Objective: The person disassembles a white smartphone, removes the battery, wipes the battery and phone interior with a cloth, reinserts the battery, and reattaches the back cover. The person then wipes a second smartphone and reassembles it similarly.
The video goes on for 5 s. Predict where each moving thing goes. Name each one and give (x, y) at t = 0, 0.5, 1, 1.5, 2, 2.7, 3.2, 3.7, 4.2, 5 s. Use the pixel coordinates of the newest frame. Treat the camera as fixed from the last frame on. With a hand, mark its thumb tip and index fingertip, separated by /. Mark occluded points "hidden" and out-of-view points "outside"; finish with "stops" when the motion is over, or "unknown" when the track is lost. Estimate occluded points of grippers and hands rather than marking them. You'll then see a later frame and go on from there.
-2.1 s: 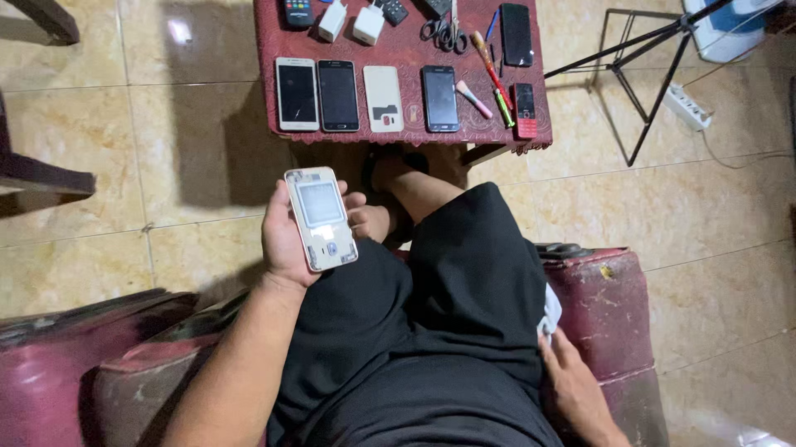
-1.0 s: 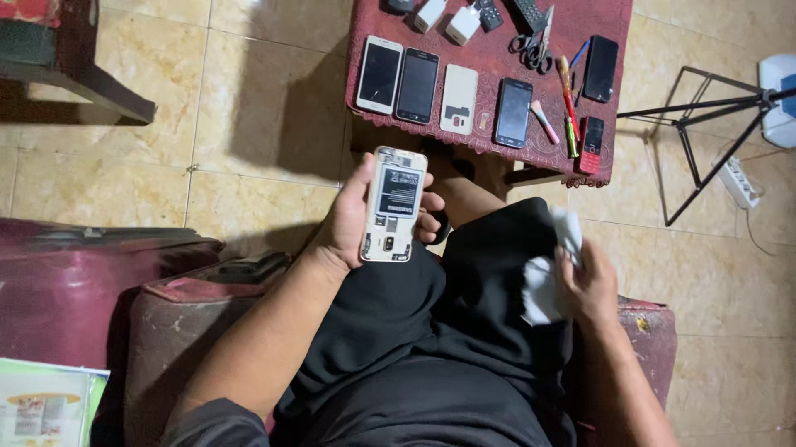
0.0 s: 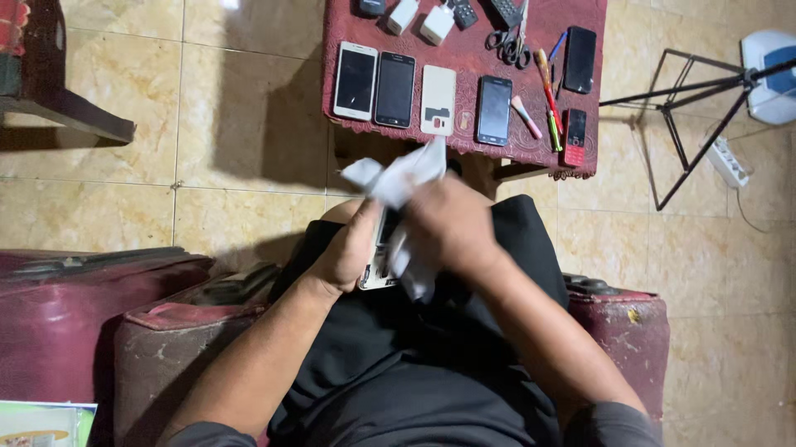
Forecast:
white smartphone without back cover: (379, 248) (363, 204) (355, 188) (358, 194) (384, 226) (382, 237) (381, 236) (357, 211) (351, 199) (362, 201)
white cloth: (404, 199) (383, 195) (369, 219) (374, 236) (409, 175) (399, 186) (416, 199) (394, 195) (406, 213) (389, 245)
Samsung phone battery: (389, 227) (362, 185) (357, 178) (357, 181) (388, 213) (390, 221) (386, 225) (361, 205) hidden hidden
left hand: (372, 188)/(416, 215) (333, 166)/(381, 168) (321, 160)/(377, 163) (311, 154)/(373, 161) (359, 182)/(407, 195) (368, 187)/(410, 201) (363, 189)/(407, 193) (344, 178)/(375, 172) (329, 165)/(370, 175) (354, 185)/(382, 181)
right hand: (408, 201)/(407, 185) (385, 247)/(374, 213) (391, 262)/(376, 233) (404, 267)/(393, 244) (432, 194)/(427, 169) (417, 221)/(411, 181) (415, 228)/(412, 203) (388, 232)/(382, 199) (412, 240)/(410, 213) (404, 254)/(409, 246)

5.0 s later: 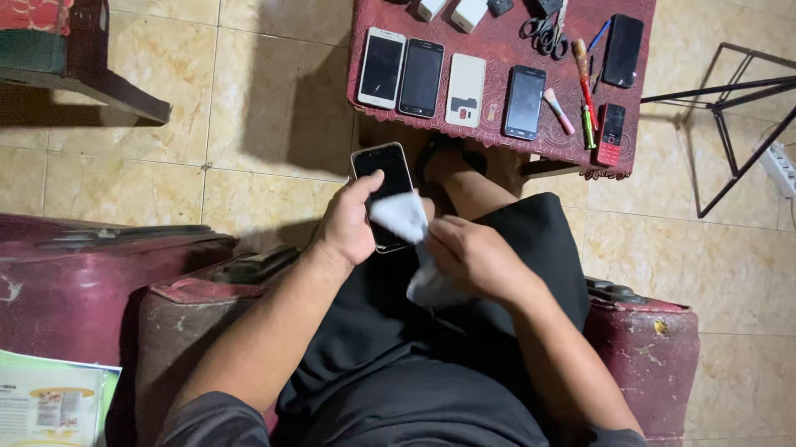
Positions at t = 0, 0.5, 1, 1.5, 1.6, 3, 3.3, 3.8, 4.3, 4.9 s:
white smartphone without back cover: (386, 192) (381, 206) (390, 197) (377, 197) (372, 201) (409, 222) (406, 221) (414, 230) (412, 236) (403, 209)
white cloth: (410, 236) (433, 192) (445, 232) (602, 373) (609, 393) (636, 398) stops
left hand: (379, 176)/(407, 174) (376, 170)/(419, 174) (378, 177)/(411, 189) (365, 169)/(381, 161) (363, 170)/(386, 160) (383, 175)/(432, 193) (380, 172)/(441, 190) (393, 177)/(451, 201) (396, 181)/(452, 207) (334, 148)/(421, 176)
right hand: (425, 247)/(430, 240) (395, 251)/(391, 209) (429, 265)/(423, 241) (601, 381)/(609, 377) (608, 385)/(615, 378) (422, 251)/(421, 236) (462, 222)/(460, 212) (470, 220)/(471, 203) (451, 198)/(441, 183) (463, 208)/(458, 170)

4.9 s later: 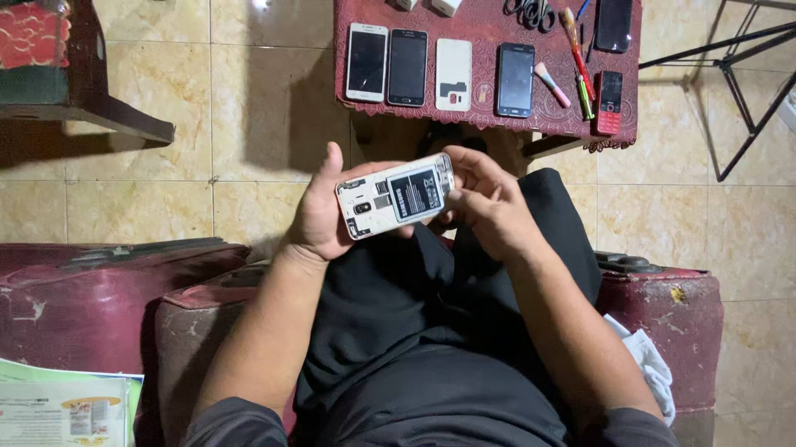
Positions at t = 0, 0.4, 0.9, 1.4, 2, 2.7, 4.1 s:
white smartphone without back cover: (396, 196) (388, 174) (358, 187) (374, 190) (383, 196) (380, 199) (388, 206)
Samsung phone battery: (415, 194) (407, 183) (368, 207) (378, 208) (386, 215) (381, 213) (544, 141)
left hand: (319, 142)/(409, 162) (287, 166)/(369, 132) (303, 148)/(372, 134) (332, 151)/(388, 149) (350, 157)/(409, 179) (344, 160)/(403, 184) (385, 174)/(409, 185)
right hand: (454, 189)/(447, 153) (439, 198)/(435, 167) (406, 240)/(397, 219) (398, 240)/(390, 220) (406, 248)/(391, 220) (403, 250)/(382, 211) (549, 142)/(545, 139)

